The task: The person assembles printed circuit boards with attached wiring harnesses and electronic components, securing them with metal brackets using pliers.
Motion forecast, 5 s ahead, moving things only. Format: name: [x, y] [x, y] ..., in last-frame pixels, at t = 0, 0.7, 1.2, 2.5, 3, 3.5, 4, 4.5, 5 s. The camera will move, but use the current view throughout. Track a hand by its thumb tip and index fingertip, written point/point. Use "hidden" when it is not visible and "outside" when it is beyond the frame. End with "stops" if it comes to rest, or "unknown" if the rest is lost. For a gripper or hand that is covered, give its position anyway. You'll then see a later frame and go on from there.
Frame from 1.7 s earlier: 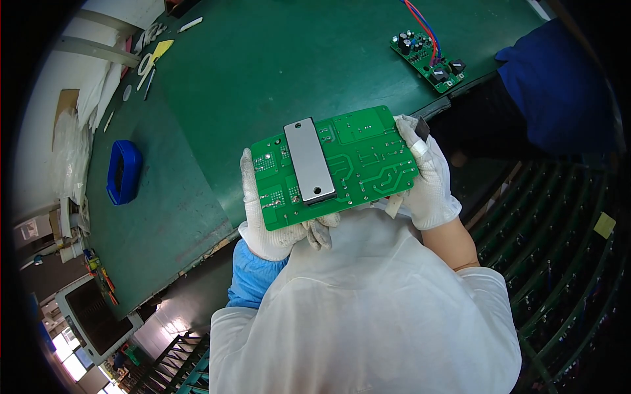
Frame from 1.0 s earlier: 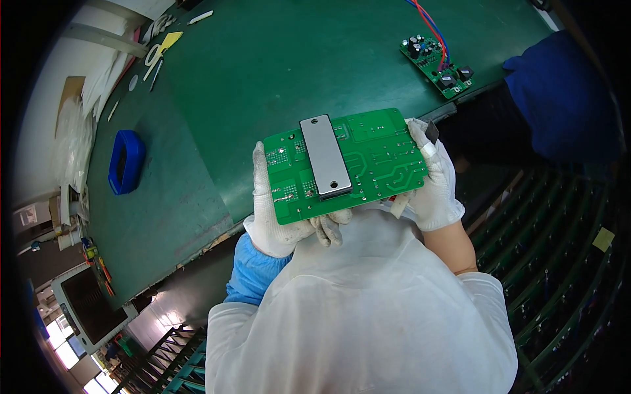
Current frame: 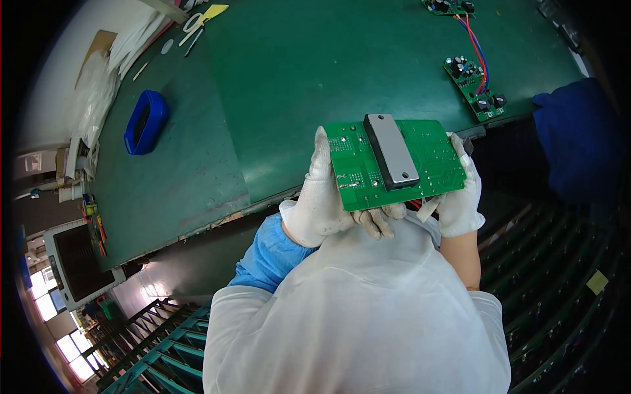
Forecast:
green circuit board with red and blue wires: [394, 164] [405, 180] [421, 187] [424, 192] [429, 192] [423, 178] [364, 109] [411, 104] [431, 101]
small flat metal blade: [467, 147] [484, 161] [495, 167] [510, 182] [506, 179] [468, 162] [433, 148] [436, 161] hidden
left hand: [301, 127]/[394, 147] [316, 141]/[399, 153] [345, 152]/[418, 162] [355, 130]/[421, 153] [362, 160]/[427, 167] [393, 173]/[414, 162] [373, 154]/[390, 139] [424, 109]/[433, 97] [450, 106]/[447, 86]
right hand: [457, 142]/[442, 135] [477, 154]/[461, 143] [486, 161]/[473, 150] [497, 171]/[488, 158] [493, 167]/[486, 151] [467, 134]/[457, 122] [441, 137]/[430, 139] [445, 158]/[434, 156] [442, 167]/[433, 166]

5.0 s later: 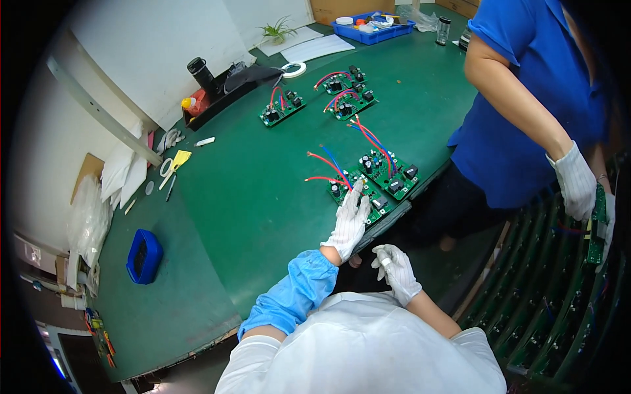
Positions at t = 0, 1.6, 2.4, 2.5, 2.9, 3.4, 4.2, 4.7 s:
green circuit board with red and blue wires: [282, 109] [279, 107] [276, 124] [275, 131] [265, 202] [249, 213] hidden hidden
left hand: [367, 202]/[362, 185] [270, 113]/[268, 109] [275, 130]/[271, 130] [273, 140]/[269, 139] [258, 222]/[257, 216] [242, 230]/[224, 222] [257, 211]/[247, 205] [234, 203]/[234, 203]
right hand: [380, 251]/[375, 252] [309, 242]/[311, 240] [307, 239]/[312, 237] [308, 239]/[312, 237] [310, 239]/[313, 237] [456, 337]/[443, 298] [450, 283]/[442, 274] [429, 278]/[422, 273]

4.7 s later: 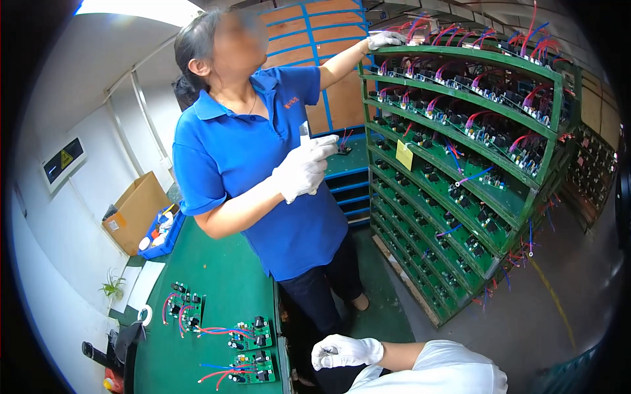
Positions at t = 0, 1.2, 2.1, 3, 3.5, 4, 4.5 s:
right hand: [320, 366]/[316, 367] outside outside outside outside [256, 367]/[255, 374] outside

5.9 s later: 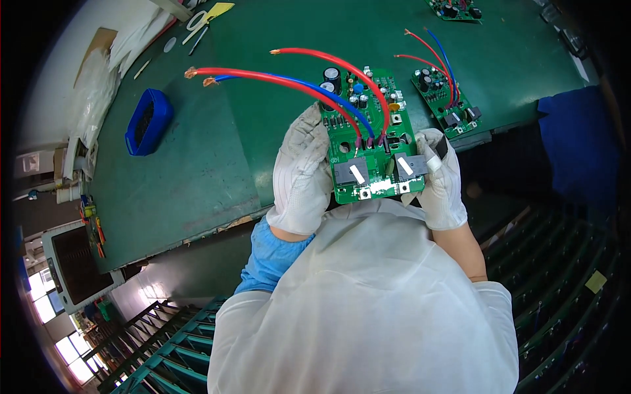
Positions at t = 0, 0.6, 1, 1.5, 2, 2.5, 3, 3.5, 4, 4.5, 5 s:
green circuit board with red and blue wires: [370, 136] [367, 131] [347, 126] stops
small flat metal blade: [441, 148] [432, 140] [433, 148] [373, 171] [368, 171] [369, 171] [365, 172] [365, 172] [394, 170] [366, 171] [373, 167]
left hand: [324, 129]/[321, 101] [321, 126]/[319, 100] [307, 141]/[299, 128] [345, 169]/[343, 144] [347, 171]/[343, 145] [345, 171]/[341, 146] [343, 171]/[341, 150] [343, 168]/[340, 145] [346, 169]/[341, 142] [351, 168]/[340, 141] [356, 169]/[342, 139]
right hand: [419, 142]/[412, 141] [410, 130]/[403, 134] [417, 138]/[402, 144] [382, 179]/[385, 175] [371, 178]/[377, 174] [372, 181]/[377, 182] [372, 181]/[378, 181] [372, 181]/[376, 182] [394, 182]/[398, 176] [373, 180]/[380, 171] [379, 174]/[386, 166]

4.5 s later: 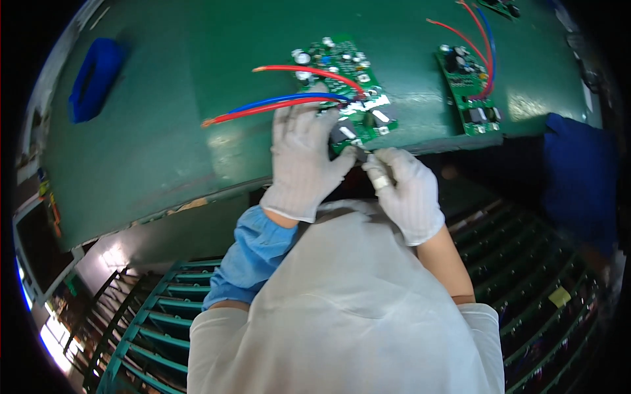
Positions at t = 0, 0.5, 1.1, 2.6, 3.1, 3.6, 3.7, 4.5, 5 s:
green circuit board with red and blue wires: [345, 93] [346, 92] [321, 96] [329, 91] [273, 96] [254, 105] [250, 102] [362, 125] [366, 136]
small flat metal blade: [361, 155] [371, 150] [370, 155] [388, 103] [370, 149] [364, 147] [366, 151] [460, 125] [469, 150]
left hand: [341, 147]/[335, 112] [346, 148]/[338, 110] [332, 146]/[319, 113] [337, 120]/[343, 109] [333, 134]/[331, 114] [337, 148]/[324, 126] [330, 144]/[315, 123] [330, 133]/[353, 110] [290, 127]/[326, 111]
right hand: [369, 168]/[379, 158] [378, 161]/[388, 152] [363, 168]/[374, 148] [394, 114]/[396, 90] [377, 174]/[388, 134] [371, 174]/[369, 129] [373, 177]/[371, 137] [442, 131]/[421, 108] [443, 162]/[427, 123]

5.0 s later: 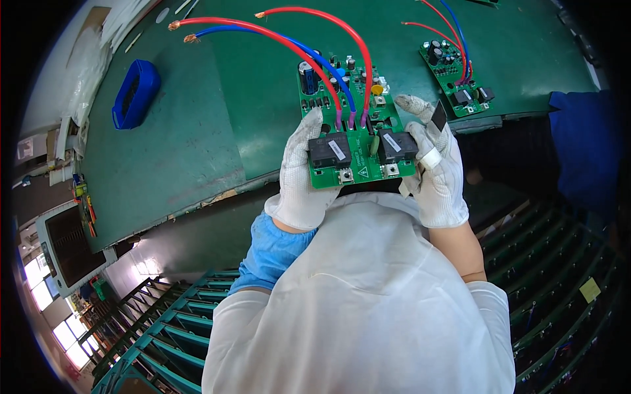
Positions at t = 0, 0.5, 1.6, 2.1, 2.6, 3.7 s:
green circuit board with red and blue wires: [356, 123] [354, 124] [356, 127] [359, 135] [357, 113] [330, 131]
small flat metal blade: [439, 117] [440, 119] [450, 106] [436, 104] [418, 103] [358, 161]
left hand: [293, 118]/[320, 105] [306, 119]/[328, 106] [276, 149]/[317, 121] [253, 137]/[338, 117] [316, 144]/[335, 116] [320, 169]/[298, 122]
right hand: [413, 128]/[401, 103] [415, 129]/[404, 102] [432, 111]/[413, 92] [418, 105]/[397, 100] [400, 105]/[391, 106] [365, 169]/[366, 159]

